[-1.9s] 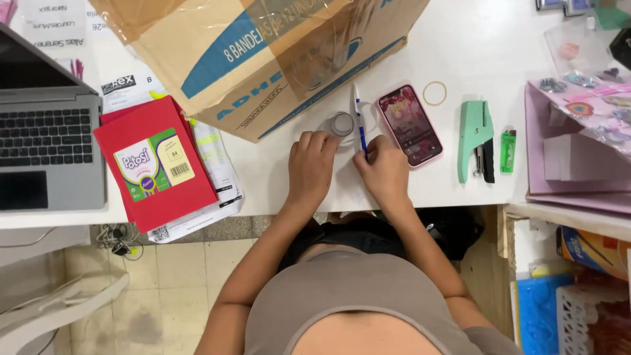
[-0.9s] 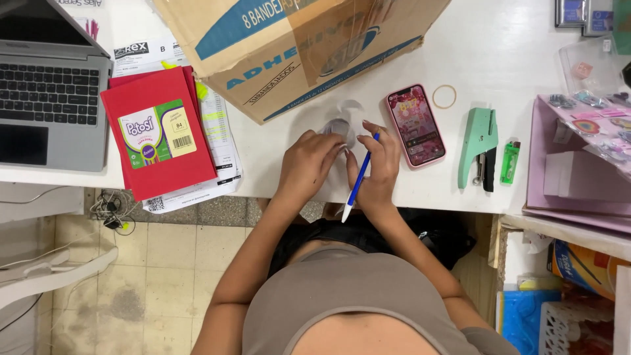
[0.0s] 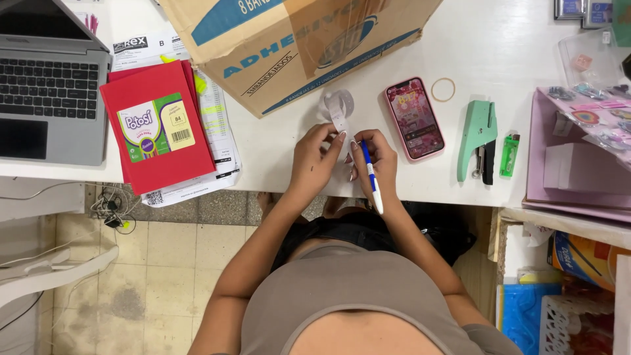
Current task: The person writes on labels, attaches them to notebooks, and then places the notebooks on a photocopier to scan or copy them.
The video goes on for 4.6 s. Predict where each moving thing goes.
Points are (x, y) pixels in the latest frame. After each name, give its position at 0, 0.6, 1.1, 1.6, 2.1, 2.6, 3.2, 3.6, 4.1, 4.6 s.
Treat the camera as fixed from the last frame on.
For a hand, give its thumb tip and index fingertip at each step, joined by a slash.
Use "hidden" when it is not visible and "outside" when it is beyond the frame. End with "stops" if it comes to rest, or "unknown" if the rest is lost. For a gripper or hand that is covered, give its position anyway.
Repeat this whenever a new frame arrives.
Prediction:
blue pen with white cap: (371, 176) (358, 160) (350, 165) (337, 163) (355, 143) (385, 118) (382, 140) stops
roll of white labels: (335, 108) (329, 107) (327, 107) (321, 103) (320, 106) (318, 103) stops
left hand: (343, 132)/(343, 129) (333, 121)/(341, 116) (337, 127)/(331, 111) (334, 144)/(344, 131) (333, 159)/(346, 146) stops
right hand: (354, 142)/(354, 140) (351, 150)/(354, 153) (353, 147)/(356, 148) (361, 154)/(362, 149) (368, 129)/(368, 128) (351, 135)/(349, 132) (351, 143)/(351, 139) stops

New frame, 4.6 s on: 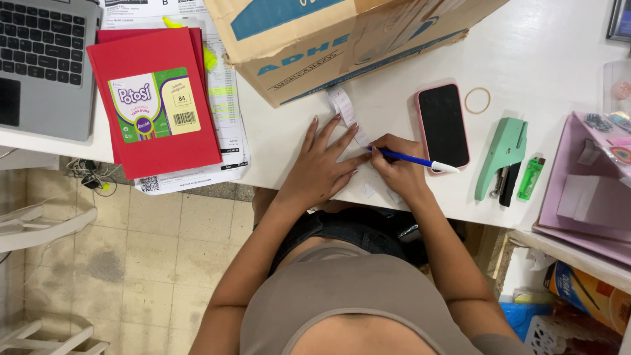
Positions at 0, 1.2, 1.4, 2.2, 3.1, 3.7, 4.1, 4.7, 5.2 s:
blue pen with white cap: (412, 159) (412, 159) (412, 159) (414, 158) (368, 145) stops
roll of white labels: (340, 102) (340, 102) (340, 101) (342, 103) (359, 118) (360, 121) (358, 113) (320, 119) (320, 119)
small white label sticker: hidden hidden hidden hidden hidden hidden (358, 137) (179, 129) (117, 86)
left hand: (357, 169)/(368, 158) (357, 170)/(369, 158) (357, 170)/(370, 158) (360, 163)/(368, 146) (359, 135)/(344, 120) (360, 136)/(353, 115) (356, 132)/(349, 119) (154, 124)/(148, 112) (97, 99)/(93, 83)
right hand: (371, 146)/(370, 148) (375, 147)/(372, 146) (375, 147)/(372, 146) (380, 144)/(377, 140) (364, 145)/(373, 128) (367, 142)/(366, 138) (361, 137)/(356, 142) (180, 130)/(174, 103) (128, 88)/(134, 62)

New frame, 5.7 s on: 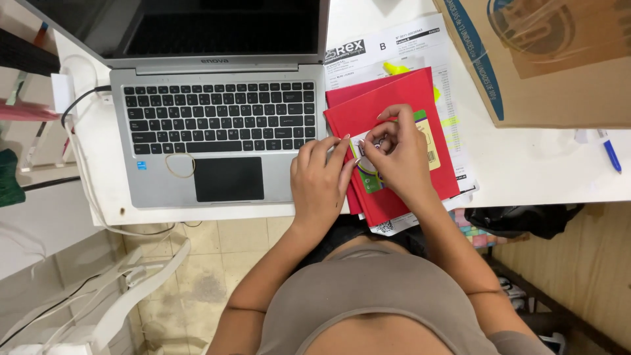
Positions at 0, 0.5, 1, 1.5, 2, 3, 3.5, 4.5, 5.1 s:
blue pen with white cap: (609, 150) (609, 150) (609, 150) (609, 150) (609, 150) (594, 137) outside (629, 136) outside
roll of white labels: (589, 136) (589, 136) (589, 136) (589, 136) (589, 136) outside outside (609, 120) (592, 117)
left hand: (353, 158)/(346, 142) (351, 159)/(346, 142) (352, 159)/(351, 145) (354, 159)/(354, 144) (350, 160)/(354, 144) outside/(610, 129) (617, 155)/(612, 156) (602, 149)/(615, 134) (587, 162)/(598, 142)
right hand: (365, 145)/(380, 119) (363, 144)/(374, 121) (361, 146)/(373, 123) (362, 146)/(380, 133) (385, 143)/(394, 136) (593, 150)/(608, 139) outside (615, 146)/(627, 124) outside/(617, 117)

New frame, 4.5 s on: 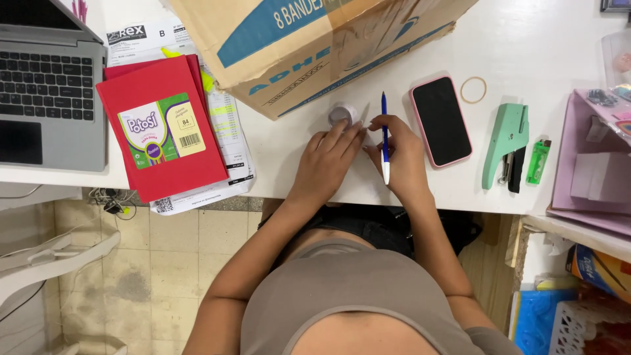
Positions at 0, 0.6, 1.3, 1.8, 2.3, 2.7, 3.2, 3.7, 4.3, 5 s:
blue pen with white cap: (385, 139) (409, 140) (408, 145) (407, 145) (408, 144) (410, 143) (411, 143) (412, 143) (411, 145) (380, 117)
left hand: (351, 147)/(362, 133) (350, 161)/(363, 143) (348, 162)/(359, 152) (349, 163)/(359, 152) (349, 162)/(361, 152) (349, 162)/(361, 152) (350, 161)/(361, 151) (349, 162)/(361, 150) (362, 157)/(363, 146) (343, 140)/(350, 131)
right hand: (370, 147)/(372, 125) (387, 129)/(376, 120) (371, 140)/(369, 141) (371, 138)/(368, 142) (375, 137)/(371, 141) (375, 136)/(372, 141) (376, 136)/(373, 141) (377, 134)/(374, 139) (377, 128)/(374, 125) (375, 131)/(380, 123)

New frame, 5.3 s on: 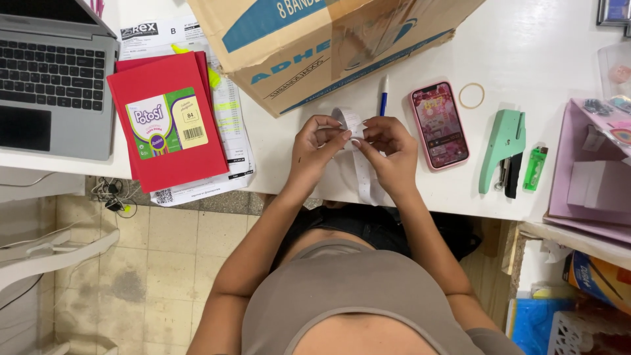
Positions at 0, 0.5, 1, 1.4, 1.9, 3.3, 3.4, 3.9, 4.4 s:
roll of white labels: (346, 122) (353, 126) (349, 125) (350, 123) (322, 112) (322, 112) (322, 112) (322, 112) hidden
red notebook with green and purple label: (167, 122) (167, 122) (167, 122) (167, 122) (167, 122) (143, 107) (139, 107) (38, 145) outside
small white label sticker: hidden hidden (352, 142) (361, 126) (213, 137) (155, 62) (139, 60) (7, 98) outside
left hand: (348, 133)/(340, 124) (353, 136)/(337, 124) (349, 134)/(343, 112) (345, 124)/(345, 117) (181, 130)/(187, 121) (101, 121)/(81, 93) (96, 119)/(89, 96) (0, 173)/outside outside
right hand: (355, 139)/(367, 123) (355, 146)/(362, 134) (353, 141)/(357, 136) (360, 125)/(363, 126) (211, 140)/(214, 138) (145, 113)/(139, 65) (141, 116)/(122, 64) (54, 171)/outside outside

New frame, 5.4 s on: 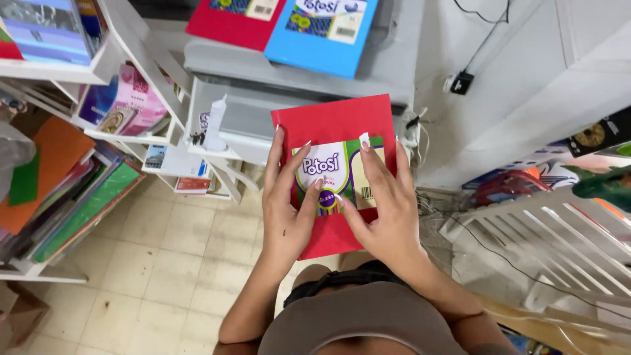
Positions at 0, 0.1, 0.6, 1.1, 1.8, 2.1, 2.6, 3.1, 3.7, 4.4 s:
red notebook with green and purple label: (335, 176) (310, 135) outside outside stops
small white label sticker: (365, 140) (338, 98) outside outside outside (359, 1) (359, 4) (355, 1) stops
left hand: (318, 179)/(309, 142) (292, 138)/(282, 103) outside outside (319, 31)/(341, 5) (318, 30)/(340, 5) (317, 26)/(338, 4) stops
right hand: (341, 195)/(361, 146) (318, 157)/(334, 102) (246, 11)/outside outside outside outside/(361, 0) (360, 2)/(361, 5) outside stops

